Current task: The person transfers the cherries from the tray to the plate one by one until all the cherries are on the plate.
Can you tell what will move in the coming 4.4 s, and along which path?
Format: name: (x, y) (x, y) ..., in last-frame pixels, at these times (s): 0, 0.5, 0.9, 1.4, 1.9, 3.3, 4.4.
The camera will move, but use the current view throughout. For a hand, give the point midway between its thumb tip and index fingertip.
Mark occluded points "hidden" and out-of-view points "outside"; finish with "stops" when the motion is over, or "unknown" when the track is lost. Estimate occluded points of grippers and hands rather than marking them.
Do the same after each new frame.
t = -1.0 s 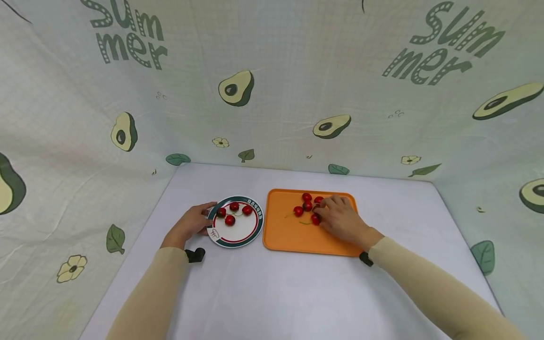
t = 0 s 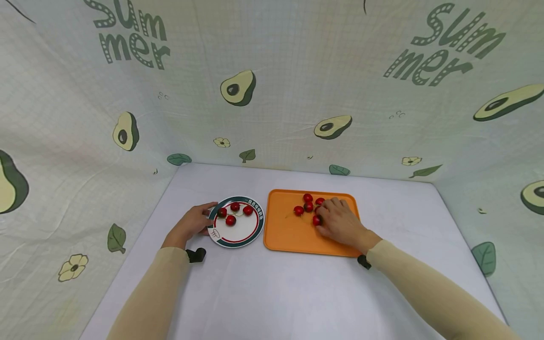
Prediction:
red cherry: (316, 220) (313, 218) (301, 213) (271, 213) (251, 216) (248, 221) (248, 221)
right hand: (320, 222) (316, 219) (305, 214) (273, 216) (253, 218) (263, 216) (301, 212)

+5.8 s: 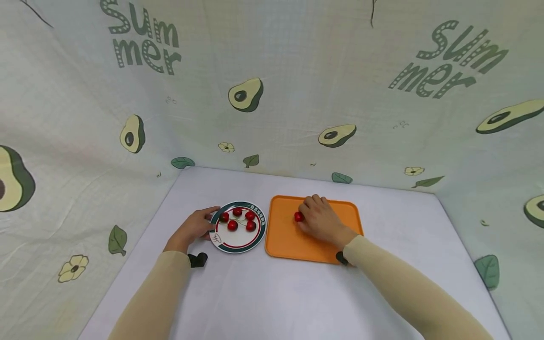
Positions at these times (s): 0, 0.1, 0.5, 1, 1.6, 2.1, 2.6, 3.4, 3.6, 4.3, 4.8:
red cherry: (299, 216) (297, 216) (286, 213) (268, 218) (249, 230) (244, 231) stops
right hand: (302, 219) (299, 217) (289, 216) (270, 221) (250, 232) (245, 233) (244, 233) (291, 218) (312, 216) stops

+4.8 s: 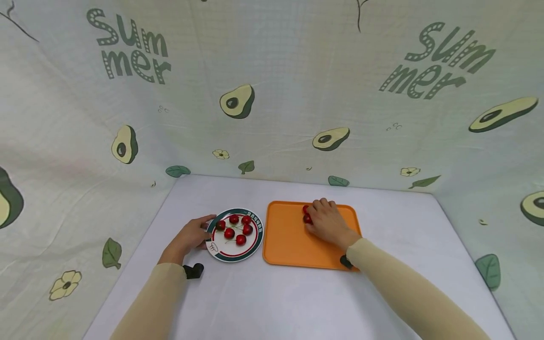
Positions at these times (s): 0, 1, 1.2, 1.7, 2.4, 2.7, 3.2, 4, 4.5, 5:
red cherry: (307, 218) (308, 221) (307, 221) (301, 217) (275, 220) (261, 226) (251, 235) stops
right hand: (311, 220) (312, 223) (312, 223) (305, 219) (279, 222) (264, 228) (253, 237) (249, 237) (277, 227) (319, 223)

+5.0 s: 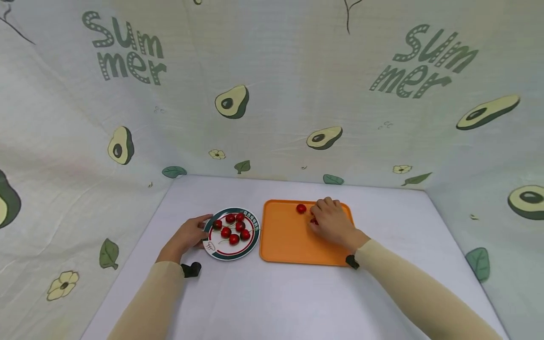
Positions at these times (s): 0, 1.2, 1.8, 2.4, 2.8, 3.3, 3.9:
red cherry: (313, 222) (313, 222) (316, 227) (309, 224) (295, 222) (277, 220) (250, 221)
right hand: (314, 220) (321, 228) (319, 230) (312, 227) (299, 225) (279, 223) (253, 223)

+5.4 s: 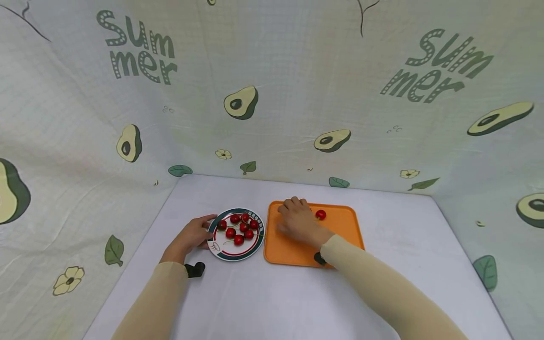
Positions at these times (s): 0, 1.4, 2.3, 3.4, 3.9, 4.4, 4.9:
red cherry: (320, 214) (322, 215) (323, 220) (296, 219) (257, 232) (236, 244) (229, 246)
right hand: (280, 219) (327, 218) (327, 223) (298, 221) (258, 235) (236, 248) (228, 246)

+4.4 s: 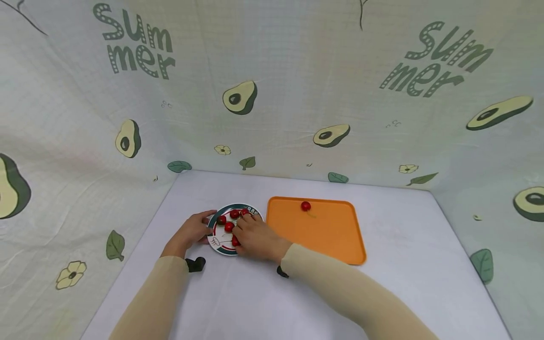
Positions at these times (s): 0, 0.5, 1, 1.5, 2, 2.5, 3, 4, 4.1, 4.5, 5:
red cherry: (305, 206) (305, 206) (305, 206) (305, 206) (305, 206) (305, 206) (304, 208) (299, 208) (296, 211) (274, 221) (242, 240)
right hand: (235, 243) (227, 242) (227, 241) (242, 232) (282, 211) (306, 207) (308, 211) (301, 211) (298, 213) (276, 224) (244, 242)

